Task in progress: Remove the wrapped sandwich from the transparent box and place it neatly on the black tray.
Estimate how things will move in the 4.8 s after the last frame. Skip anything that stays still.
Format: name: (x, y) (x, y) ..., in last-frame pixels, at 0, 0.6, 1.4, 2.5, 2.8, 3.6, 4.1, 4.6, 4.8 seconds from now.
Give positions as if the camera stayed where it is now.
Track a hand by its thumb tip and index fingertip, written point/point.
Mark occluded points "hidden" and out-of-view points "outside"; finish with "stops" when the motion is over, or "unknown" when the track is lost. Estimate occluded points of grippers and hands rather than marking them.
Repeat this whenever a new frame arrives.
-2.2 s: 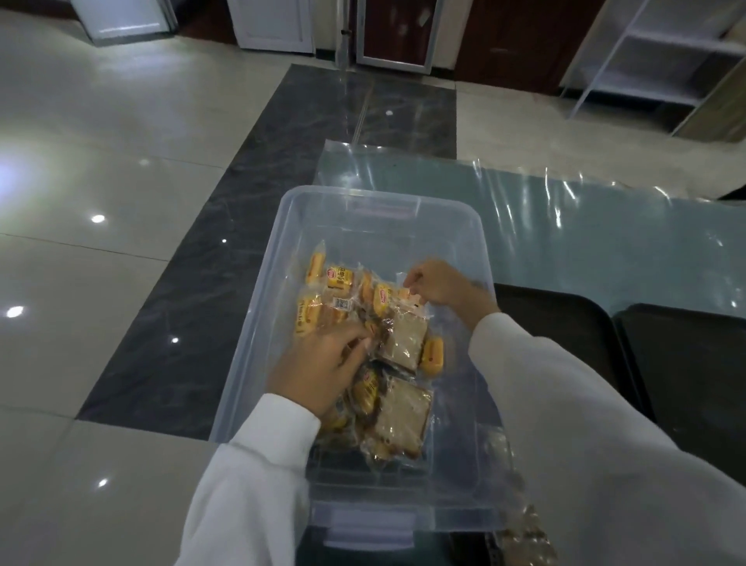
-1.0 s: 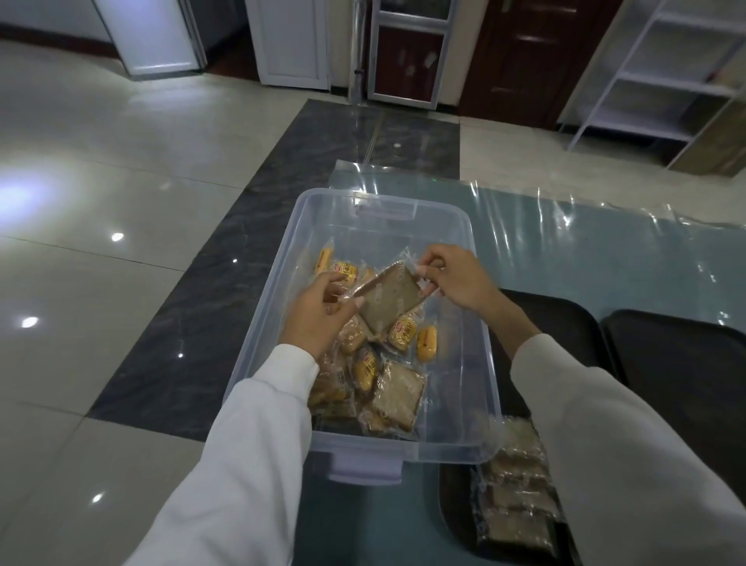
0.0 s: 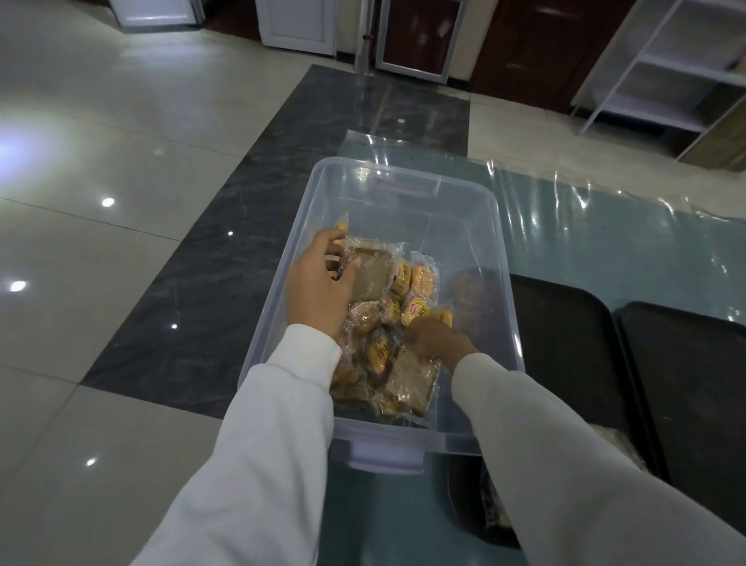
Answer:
wrapped brown sandwich: (371, 274) (370, 279) (382, 220) (614, 375) (562, 398) (531, 405) stops
wrapped brown sandwich: (411, 379) (415, 389) (447, 292) (674, 385) (627, 413) (597, 423) (593, 418) stops
left hand: (359, 257)/(344, 231) (362, 260)/(348, 232) (353, 200)/(320, 167) (580, 342)/(564, 326) (535, 378)/(527, 365) (514, 391)/(521, 373) (550, 405)/(534, 382) stops
right hand: (421, 344)/(415, 341) (418, 335)/(422, 336) (477, 264)/(474, 272) (700, 377)/(699, 381) (654, 410)/(651, 411) (622, 422)/(621, 426) (599, 421)/(587, 400) (598, 429)/(580, 401) (600, 430)/(581, 402)

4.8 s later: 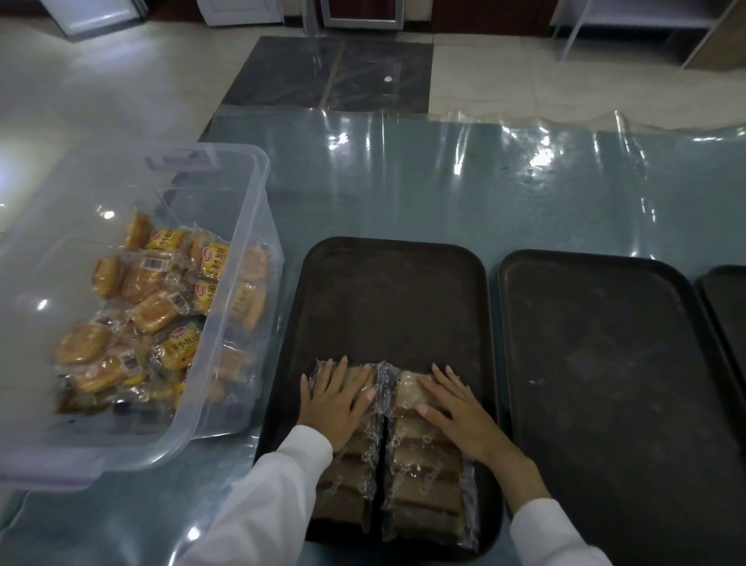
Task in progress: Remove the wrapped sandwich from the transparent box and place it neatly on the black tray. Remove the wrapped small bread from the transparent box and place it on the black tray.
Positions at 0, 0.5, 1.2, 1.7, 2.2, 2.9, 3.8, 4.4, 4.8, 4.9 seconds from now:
wrapped brown sandwich: (357, 383) (345, 388) (332, 385) stops
small bread in yellow-label wrapper: (155, 310) (155, 310) (155, 310) (155, 310) (155, 310) hidden (122, 321) (83, 328) stops
left hand: (369, 387)/(366, 361) (360, 392)/(366, 381) (159, 344)/(181, 327) (33, 325)/(57, 313) outside/(16, 292) outside/(16, 289) (7, 299)/(24, 292) (12, 301)/(27, 285) (14, 309)/(37, 289) (14, 309)/(36, 289)
right hand: (419, 406)/(419, 375) (438, 401)/(428, 384) (294, 323)/(277, 317) (157, 299)/(137, 291) (115, 300)/(116, 298) (92, 323)/(114, 310) (85, 306)/(83, 305) (41, 322)/(30, 320) (98, 266)/(97, 261) (99, 253)/(102, 258)

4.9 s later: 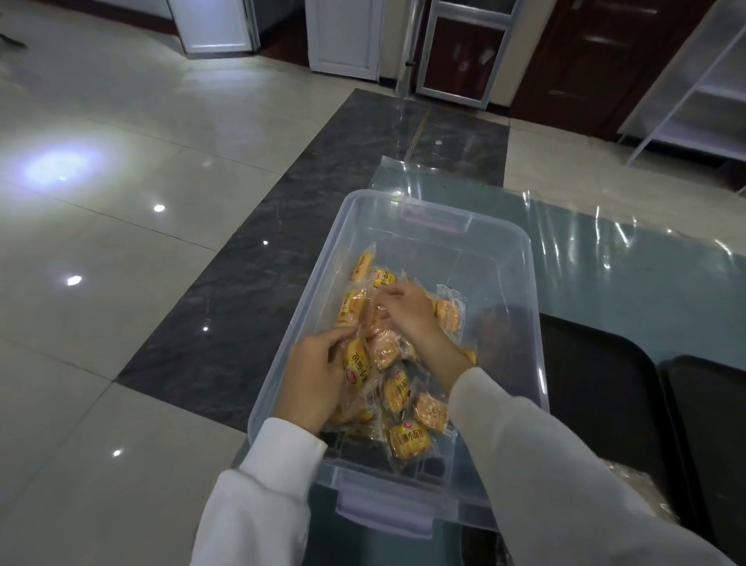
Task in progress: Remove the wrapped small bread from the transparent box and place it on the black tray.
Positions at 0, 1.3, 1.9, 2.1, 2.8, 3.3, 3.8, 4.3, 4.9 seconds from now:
small bread in yellow-label wrapper: (352, 307) (381, 379) (369, 377) (367, 372) (371, 372) (366, 365) (430, 363) (699, 452) outside
small bread in yellow-label wrapper: (362, 265) (362, 265) (362, 265) (362, 265) (364, 269) (392, 255) (493, 289) (718, 405) outside
left hand: (344, 338)/(355, 322) (363, 327)/(368, 324) (362, 341)/(365, 331) (358, 337)/(359, 328) (362, 338)/(361, 321) (360, 328)/(360, 317) (420, 326)/(418, 312) (699, 400)/(681, 373) outside
right hand: (377, 293)/(374, 297) (398, 344)/(396, 339) (388, 320)/(389, 321) (403, 305)/(399, 304) (372, 247)/(369, 261) (410, 258)/(414, 256) (530, 299)/(533, 299) outside outside

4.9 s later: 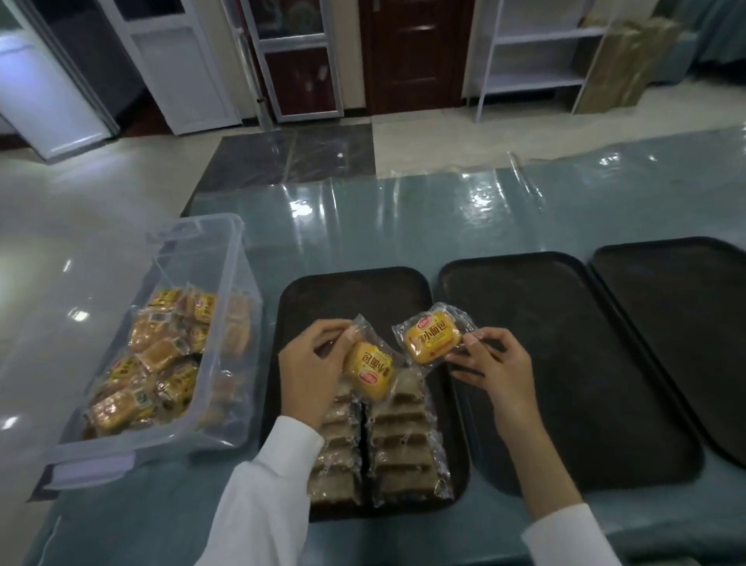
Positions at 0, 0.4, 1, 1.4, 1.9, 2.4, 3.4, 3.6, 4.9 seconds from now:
small bread in yellow-label wrapper: hidden hidden hidden hidden outside outside (744, 409) (744, 409) hidden
small bread in yellow-label wrapper: (371, 368) (424, 356) (560, 341) (697, 347) outside outside outside outside hidden
small bread in yellow-label wrapper: (432, 336) (486, 341) (616, 334) (738, 335) outside outside outside outside hidden
left hand: (354, 335)/(352, 325) (407, 331)/(406, 320) (523, 317)/(519, 306) (638, 324)/(630, 313) (739, 351)/(729, 344) outside (579, 366)/(585, 363) (521, 368)/(526, 363) (270, 366)/(282, 359)
right hand: (470, 340)/(471, 337) (522, 348)/(524, 348) (645, 341)/(643, 343) outside outside outside (683, 404)/(672, 398) (618, 395)/(608, 391) (379, 355)/(367, 355)

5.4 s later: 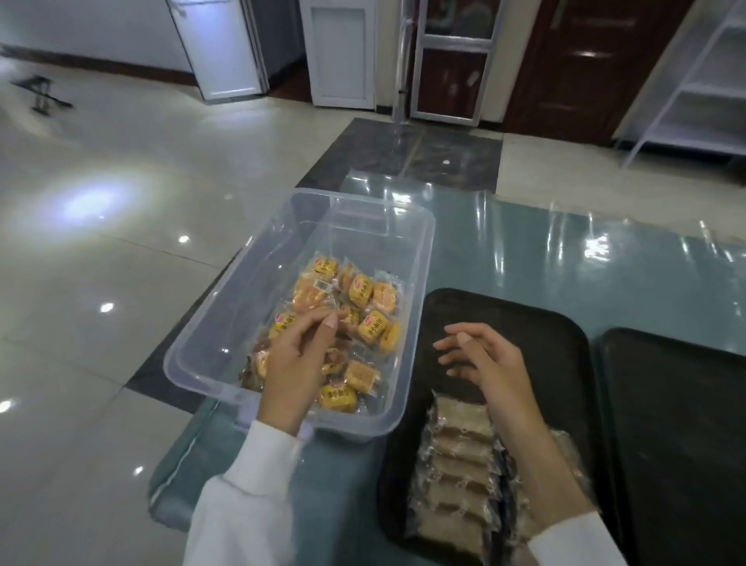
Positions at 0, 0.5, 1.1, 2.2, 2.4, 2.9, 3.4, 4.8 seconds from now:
small bread in yellow-label wrapper: hidden (293, 311) hidden (313, 306) (296, 310) (302, 313) (290, 306) (282, 309)
small bread in yellow-label wrapper: (360, 289) (360, 289) (360, 289) (360, 289) (360, 289) (360, 289) (360, 289) (293, 305)
left hand: (330, 321)/(343, 315) (269, 269)/(280, 270) (259, 274)/(269, 275) (270, 282)/(277, 278) (273, 272)/(278, 268) (286, 291)/(287, 293) (280, 292)/(287, 294) (274, 297)/(283, 290)
right hand: (462, 339)/(447, 334) (339, 280)/(332, 281) (292, 309)/(290, 306) (335, 314)/(333, 293) (326, 318)/(323, 298) (336, 314)/(333, 302) (361, 265)/(359, 262) (298, 296)/(294, 298)

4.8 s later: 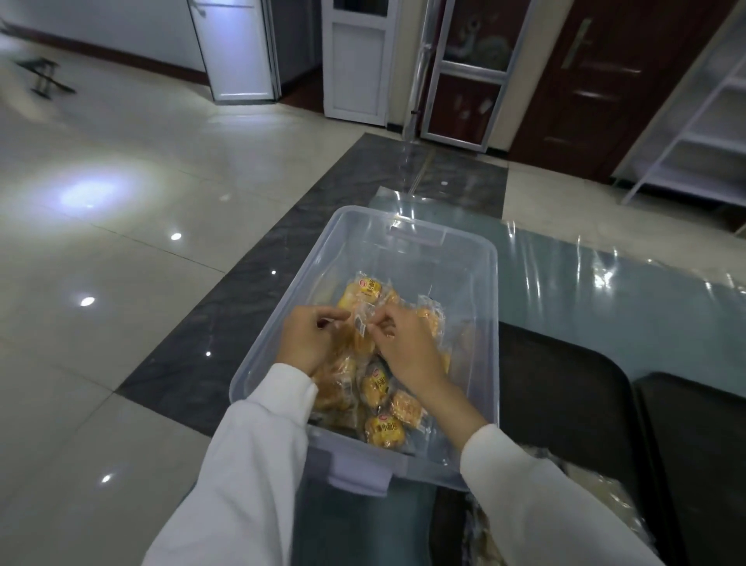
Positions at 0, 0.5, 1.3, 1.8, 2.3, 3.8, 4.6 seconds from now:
small bread in yellow-label wrapper: (346, 336) hidden hidden hidden (343, 324) (411, 326) outside
small bread in yellow-label wrapper: (364, 334) (354, 343) hidden hidden (361, 317) (407, 312) outside
small bread in yellow-label wrapper: (369, 287) (369, 287) (369, 287) (369, 287) (368, 288) (445, 306) outside
left hand: (339, 322)/(348, 315) (336, 323)/(346, 313) (344, 316)/(346, 311) (337, 315)/(338, 309) (333, 312)/(333, 304) (394, 305)/(394, 289) outside
right hand: (368, 324)/(366, 327) (344, 343)/(343, 347) (343, 344)/(339, 342) (336, 347)/(333, 344) (375, 280)/(370, 278) (467, 297)/(465, 288) outside

